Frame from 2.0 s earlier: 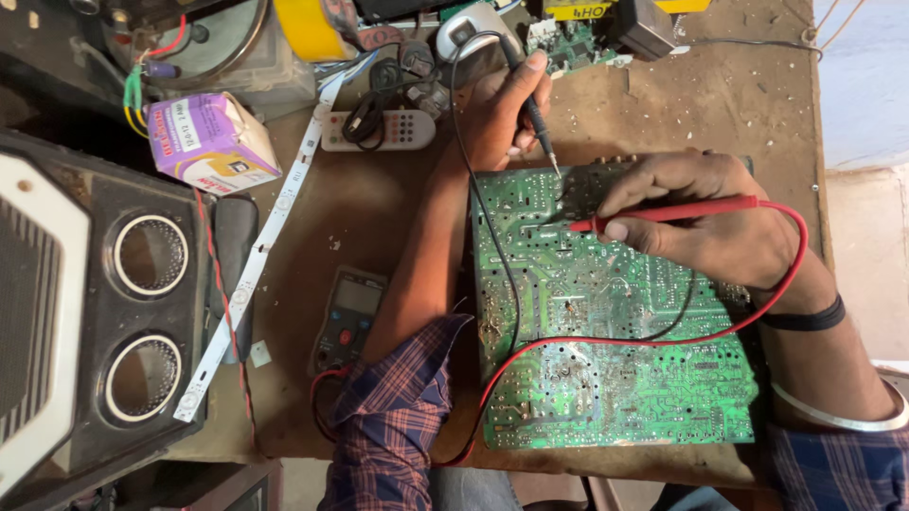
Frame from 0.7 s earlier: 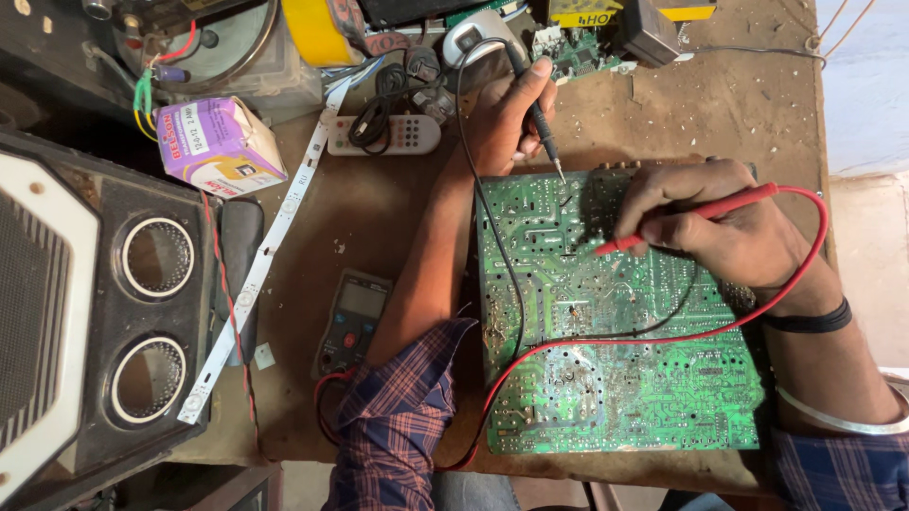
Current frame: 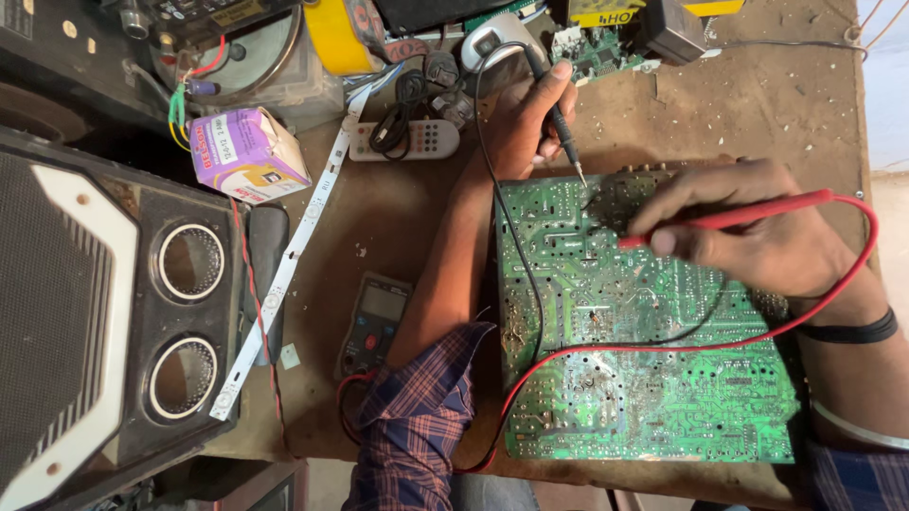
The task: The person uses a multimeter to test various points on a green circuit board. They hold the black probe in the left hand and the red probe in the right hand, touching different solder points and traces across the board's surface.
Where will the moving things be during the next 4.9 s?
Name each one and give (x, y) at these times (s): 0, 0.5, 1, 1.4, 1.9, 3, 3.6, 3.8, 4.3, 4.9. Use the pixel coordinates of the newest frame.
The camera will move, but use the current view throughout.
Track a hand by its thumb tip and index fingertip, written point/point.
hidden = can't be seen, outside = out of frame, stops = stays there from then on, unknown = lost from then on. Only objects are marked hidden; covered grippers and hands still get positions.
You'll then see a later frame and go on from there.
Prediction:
red multimeter probe: (724, 219) (689, 244) (693, 241) (689, 241) stops
right hand: (658, 247)/(644, 233) (635, 277)/(616, 267) (641, 275)/(623, 265) (641, 275)/(619, 265) (645, 277)/(620, 269) (645, 279)/(621, 269) (644, 280)/(621, 268) stops

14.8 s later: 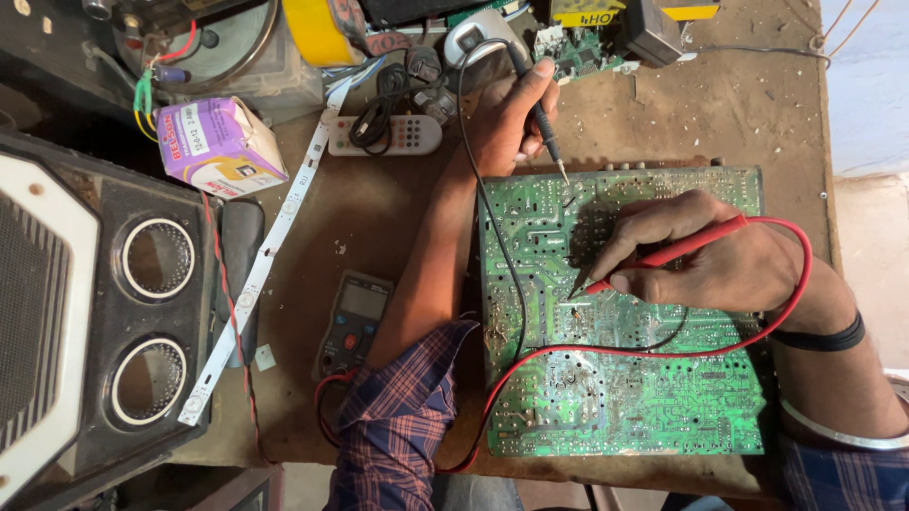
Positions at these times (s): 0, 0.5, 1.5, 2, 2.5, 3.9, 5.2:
red multimeter probe: (665, 255) (664, 256) (662, 255) (662, 255) (661, 255) (708, 228) (678, 230)
right hand: (631, 288)/(602, 281) (624, 289)/(600, 281) (624, 288)/(596, 280) (624, 289)/(597, 280) (625, 289)/(597, 278) (658, 238)/(627, 233) (628, 241)/(622, 230)

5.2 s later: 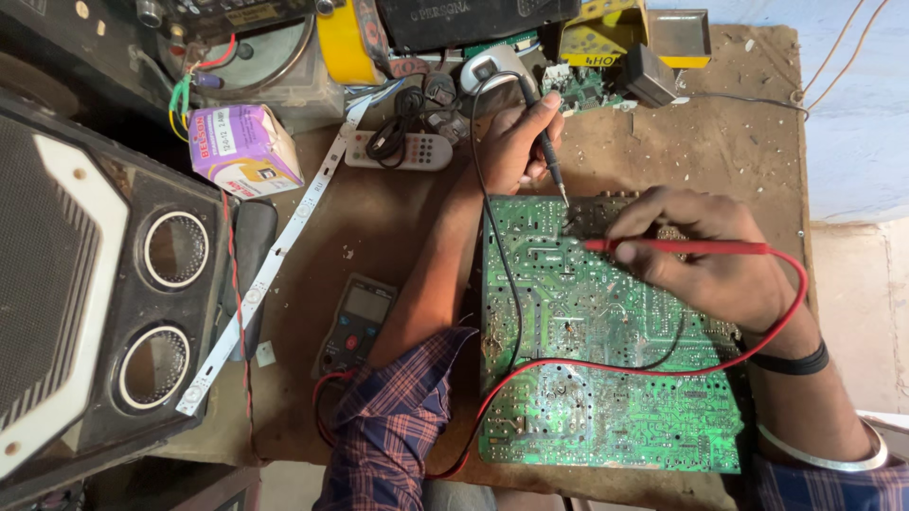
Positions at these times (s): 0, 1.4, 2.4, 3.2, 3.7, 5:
right hand: (628, 255)/(622, 246) (616, 271)/(609, 259) (619, 275)/(613, 262) (628, 274)/(610, 264) (626, 274)/(607, 267) (620, 273)/(607, 264)

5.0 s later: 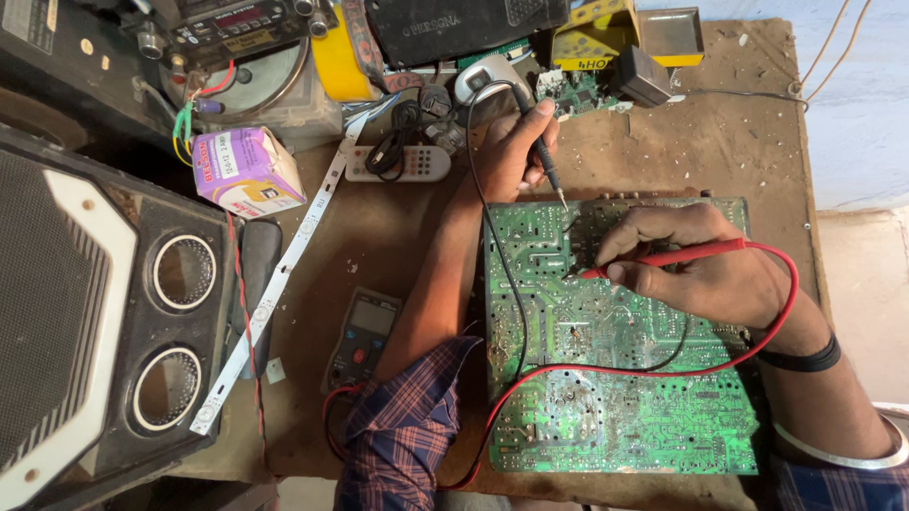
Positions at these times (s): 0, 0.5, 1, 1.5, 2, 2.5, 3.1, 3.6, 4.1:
red multimeter probe: (662, 260) (663, 257) (664, 259) (663, 265) (659, 266) (659, 265) (660, 265) (677, 243) (671, 249)
right hand: (622, 276)/(608, 268) (620, 277)/(610, 265) (618, 279)/(608, 267) (622, 286)/(608, 278) (620, 287)/(607, 278) (617, 288)/(606, 278) (617, 288)/(605, 275) (633, 259)/(623, 251) (627, 263)/(618, 253)

